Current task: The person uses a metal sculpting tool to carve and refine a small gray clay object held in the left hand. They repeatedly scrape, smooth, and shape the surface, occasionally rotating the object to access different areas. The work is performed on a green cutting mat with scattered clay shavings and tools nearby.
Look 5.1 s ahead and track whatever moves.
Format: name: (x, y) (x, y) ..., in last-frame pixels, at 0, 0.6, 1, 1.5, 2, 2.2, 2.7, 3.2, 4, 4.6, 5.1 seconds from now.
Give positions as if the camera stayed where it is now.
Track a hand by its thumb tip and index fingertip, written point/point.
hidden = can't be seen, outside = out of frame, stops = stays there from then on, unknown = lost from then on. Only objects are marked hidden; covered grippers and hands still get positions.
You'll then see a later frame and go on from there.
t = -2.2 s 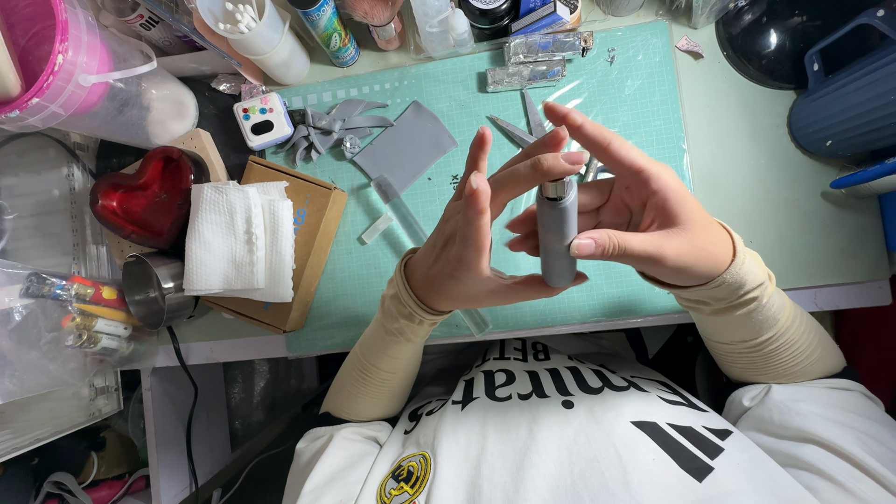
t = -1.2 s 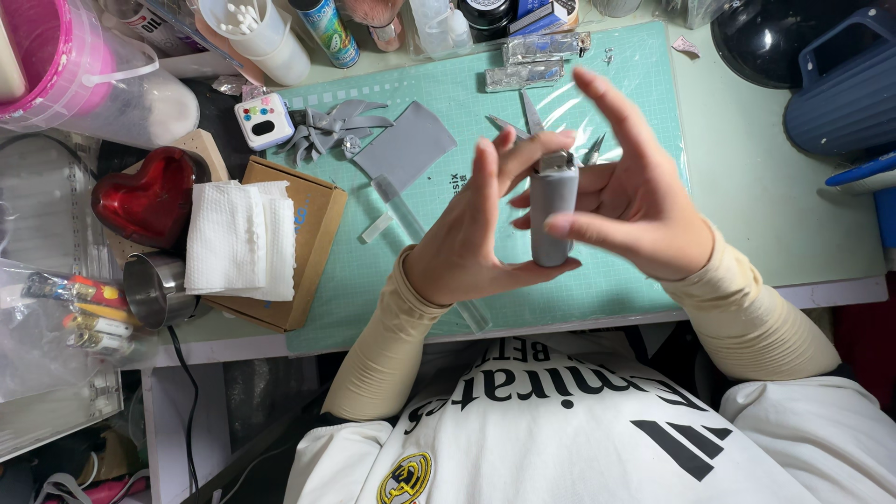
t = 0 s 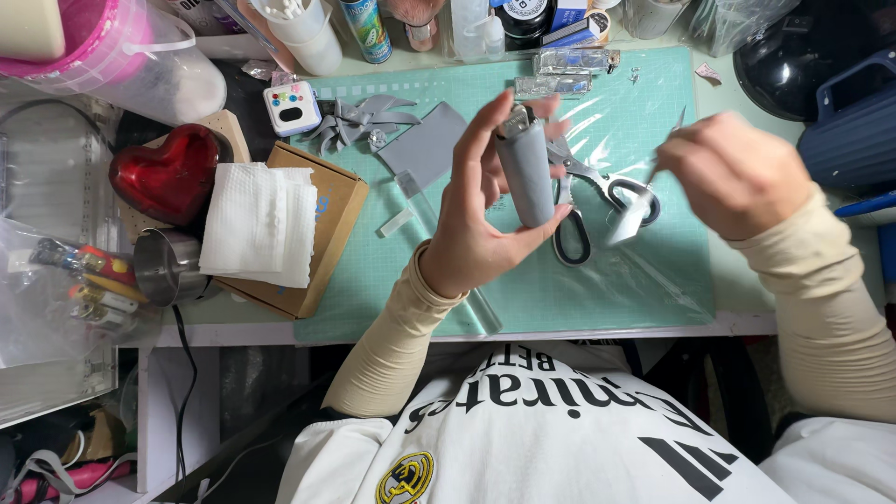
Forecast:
lighter covered in gray clay: (526, 168) (563, 194) (565, 209) (572, 219) (572, 221) (572, 221) (577, 230) (579, 237) (579, 244) (579, 245) (578, 256)
silver craft knife: (650, 182) (721, 157) (705, 153) (698, 189) (698, 192) (698, 192) (705, 192) (717, 197) (728, 198) stops
left hand: (567, 212)/(506, 94) (599, 245)/(566, 126) (593, 236)/(579, 141) (594, 244)/(589, 172) (593, 243)/(590, 175) (592, 241)/(588, 177) (602, 262)/(593, 183) (602, 280)/(596, 194) (603, 279)/(596, 204) (607, 278)/(599, 209) (599, 284)/(594, 224)
right hand: (670, 160)/(663, 150) (716, 183)/(696, 149) (691, 189)/(670, 191) (687, 196)/(694, 212) (672, 198)/(691, 213) (672, 197)/(691, 212) (677, 197)/(692, 211) (681, 198)/(697, 216) (706, 210)/(709, 220) (693, 211)/(706, 220) (693, 213)/(704, 220)

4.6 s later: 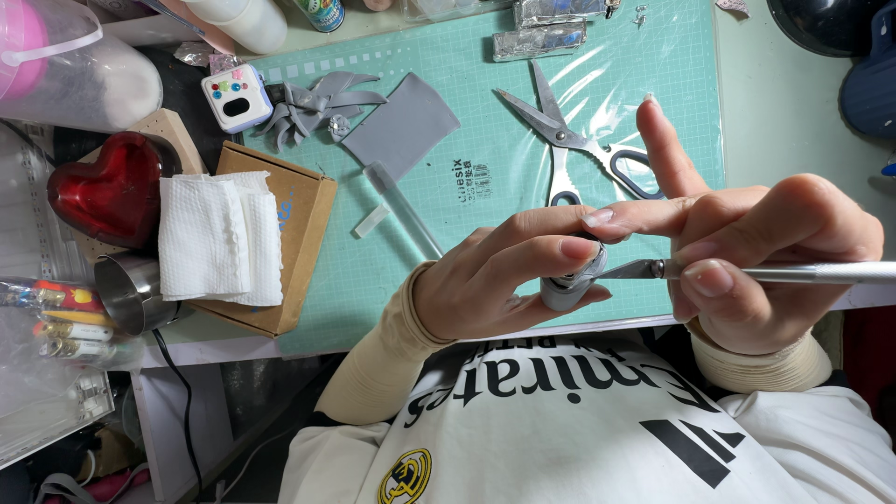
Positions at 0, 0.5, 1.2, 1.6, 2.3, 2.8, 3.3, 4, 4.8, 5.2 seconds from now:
lighter covered in gray clay: (570, 277) (570, 284) (576, 287) (573, 287) (575, 291) (579, 300) (579, 301) (578, 281) (573, 275) (554, 246)
silver craft knife: (756, 272) (756, 267) (763, 267) (760, 262) (764, 270) (747, 272) (742, 266) (756, 255) (746, 278) (727, 273)
left hand: (604, 305)/(591, 246) (596, 308)/(586, 256) (594, 310)/(590, 266) (593, 309)/(590, 263) (594, 310)/(597, 261) (597, 327)/(603, 275) (598, 327)/(607, 271) (607, 333)/(597, 233) (602, 300)/(598, 222) (571, 248)/(571, 180)
right hand: (710, 250)/(725, 251) (709, 249)/(723, 251) (731, 252)/(735, 257) (717, 243)/(722, 249) (723, 264)/(725, 267) (703, 270)/(702, 269) (693, 262)/(694, 261) (704, 253)/(701, 257) (707, 260)/(702, 258) (685, 248)/(686, 248)

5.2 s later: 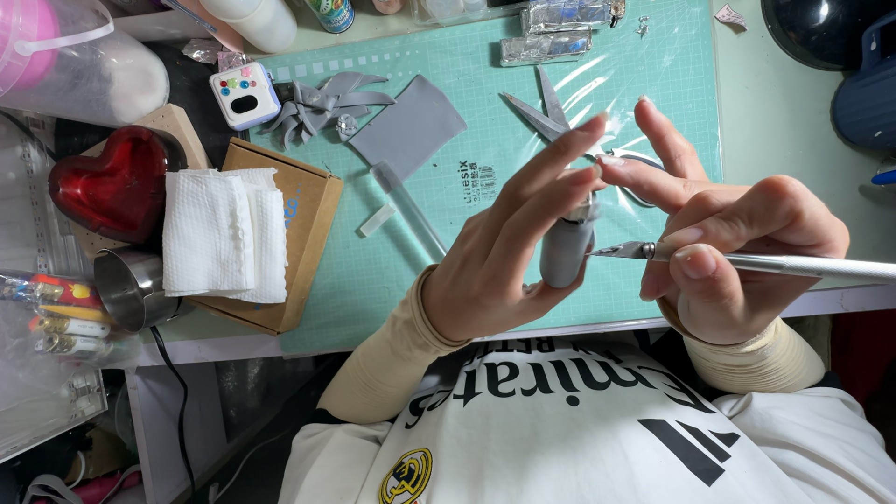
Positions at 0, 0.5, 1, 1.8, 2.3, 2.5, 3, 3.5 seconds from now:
lighter covered in gray clay: (568, 238) (575, 232) (574, 240) (552, 211) (564, 219) (577, 225) (577, 227) (593, 236)
silver craft knife: (745, 262) (742, 242) (744, 245) (732, 209) (712, 189) (711, 181) (803, 198) (761, 251)
left hand: (582, 242)/(591, 168) (604, 287)/(580, 163) (591, 249)/(582, 184) (590, 243)/(556, 175) (600, 279)/(560, 187) (599, 280)/(544, 187) (596, 285)/(556, 176) (592, 287)/(558, 219)
right hand: (703, 236)/(701, 238) (706, 216)/(709, 229) (702, 223)/(705, 231) (655, 192)/(665, 214) (637, 188)/(647, 207) (661, 180)/(665, 197) (762, 185)/(743, 204) (724, 225)/(731, 236)

